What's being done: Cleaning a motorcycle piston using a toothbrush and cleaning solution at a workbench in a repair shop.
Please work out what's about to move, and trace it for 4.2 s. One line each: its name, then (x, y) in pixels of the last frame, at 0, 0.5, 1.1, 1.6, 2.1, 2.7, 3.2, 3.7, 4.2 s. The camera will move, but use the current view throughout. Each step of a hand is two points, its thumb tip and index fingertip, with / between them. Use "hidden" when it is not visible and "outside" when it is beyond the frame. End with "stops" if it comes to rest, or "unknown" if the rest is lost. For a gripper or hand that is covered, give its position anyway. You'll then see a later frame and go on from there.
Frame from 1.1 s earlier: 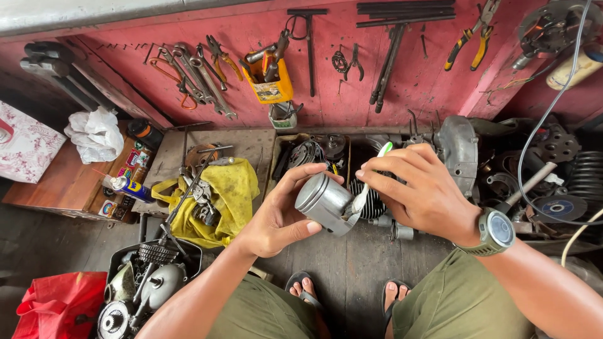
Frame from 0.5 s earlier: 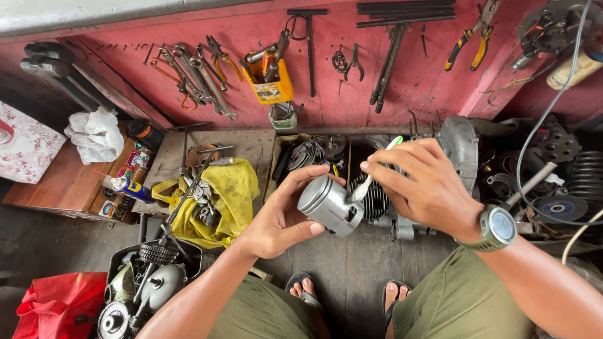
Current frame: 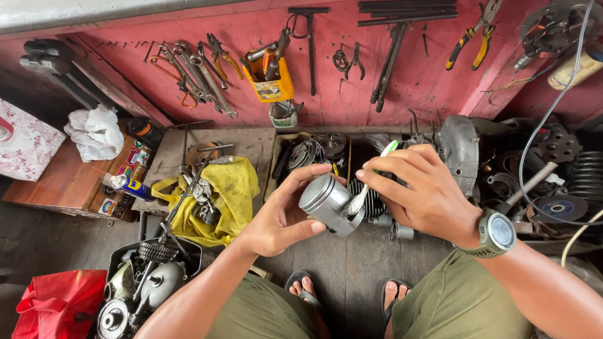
left hand: (323, 228)/(328, 169) (327, 230)/(332, 170) (327, 227)/(332, 169) (327, 228)/(334, 171) (333, 234)/(338, 176) stops

